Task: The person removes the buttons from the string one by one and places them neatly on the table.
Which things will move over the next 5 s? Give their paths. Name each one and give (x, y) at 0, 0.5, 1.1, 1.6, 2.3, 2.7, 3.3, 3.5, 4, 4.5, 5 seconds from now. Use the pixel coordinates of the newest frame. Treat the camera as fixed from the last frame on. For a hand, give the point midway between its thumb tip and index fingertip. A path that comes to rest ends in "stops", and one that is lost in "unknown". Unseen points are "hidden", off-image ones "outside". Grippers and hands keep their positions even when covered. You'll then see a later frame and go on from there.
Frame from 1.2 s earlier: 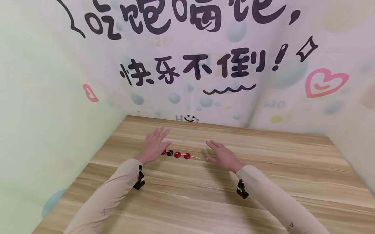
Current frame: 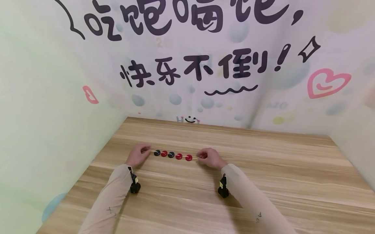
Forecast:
yellow string: (175, 155) (175, 153) (175, 152) (181, 154) (202, 157) (216, 159) (228, 160) (231, 160) (231, 161) (232, 162) (224, 159)
black button: (157, 153) (157, 152) (157, 153) (160, 154) (177, 155) (191, 157) (204, 159) stops
red button: (164, 153) (164, 154) (164, 153) (167, 154) (185, 156) (199, 158) (212, 160) (214, 160) stops
black button: (171, 155) (171, 154) (171, 154) (174, 155) (192, 157) (206, 160) (220, 160) (222, 161) stops
red button: (179, 156) (179, 156) (179, 156) (182, 157) (200, 158) (215, 160) (229, 162) (231, 163) (231, 163) (231, 162) hidden
red button: (189, 158) (189, 157) (189, 158) (193, 158) (212, 159) (226, 162) (240, 163) stops
left hand: (151, 148) (150, 151) (148, 152) (151, 152) (168, 153) (182, 156) (196, 157) (197, 158) (198, 158) (203, 158) (202, 159)
right hand: (197, 158) (196, 159) (197, 159) (201, 159) (220, 159) (234, 161) (248, 164) (251, 165) (250, 164) (246, 159) (222, 157)

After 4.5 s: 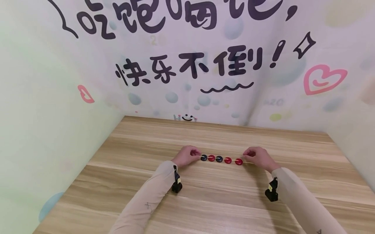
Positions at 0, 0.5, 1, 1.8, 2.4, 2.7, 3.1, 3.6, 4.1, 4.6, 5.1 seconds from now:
yellow string: (223, 159) (216, 157) (207, 156) (205, 153) (205, 153) (205, 153) (205, 152) (206, 153) (205, 152) (210, 153) (211, 153)
black button: (203, 158) (203, 158) (204, 157) (205, 156) (206, 155) (207, 153) stops
left hand: (200, 156) (199, 157) (199, 154) (202, 149) (200, 151) (200, 151) (200, 150) (201, 152) (201, 150) (206, 152) (209, 153)
right hand: (242, 157) (218, 155) (206, 154) (205, 155) (206, 153) (208, 153) stops

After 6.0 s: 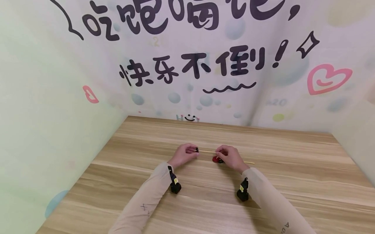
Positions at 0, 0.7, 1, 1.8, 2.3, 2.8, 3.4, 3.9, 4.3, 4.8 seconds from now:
black button: (197, 150) (185, 151) (184, 152) stops
left hand: (197, 151) (187, 151) (185, 153) (186, 153) (198, 151) (211, 154) (208, 153) (213, 155) stops
right hand: (215, 153) (215, 153) (215, 153) (215, 153) (213, 154) (212, 154) (213, 155) (212, 154) (214, 155) (214, 160)

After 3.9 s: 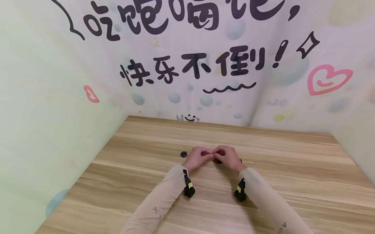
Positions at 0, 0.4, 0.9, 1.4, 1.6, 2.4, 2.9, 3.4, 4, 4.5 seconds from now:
red button: (216, 161) (216, 161) (214, 159) (215, 158) (214, 159) (214, 158) (214, 158) (214, 155) (213, 155) (211, 153)
right hand: (212, 154) (214, 155) (214, 161) (214, 162) (214, 162) (214, 158) (213, 158) (213, 156) stops

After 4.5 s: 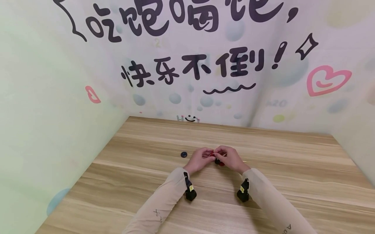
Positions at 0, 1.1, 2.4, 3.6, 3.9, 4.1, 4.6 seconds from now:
red button: (211, 153) (199, 151) (179, 151) stops
left hand: (214, 154) (201, 152) (181, 153) (179, 154) (179, 153) (180, 151) (198, 149)

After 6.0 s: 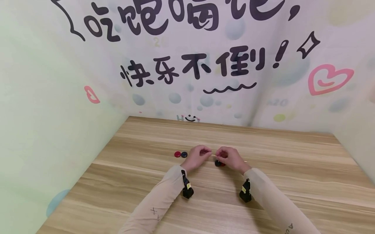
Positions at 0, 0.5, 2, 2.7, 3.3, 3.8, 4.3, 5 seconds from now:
black button: (218, 163) (218, 163) (218, 159) (217, 161) (219, 158) (216, 158) (217, 155) (216, 154)

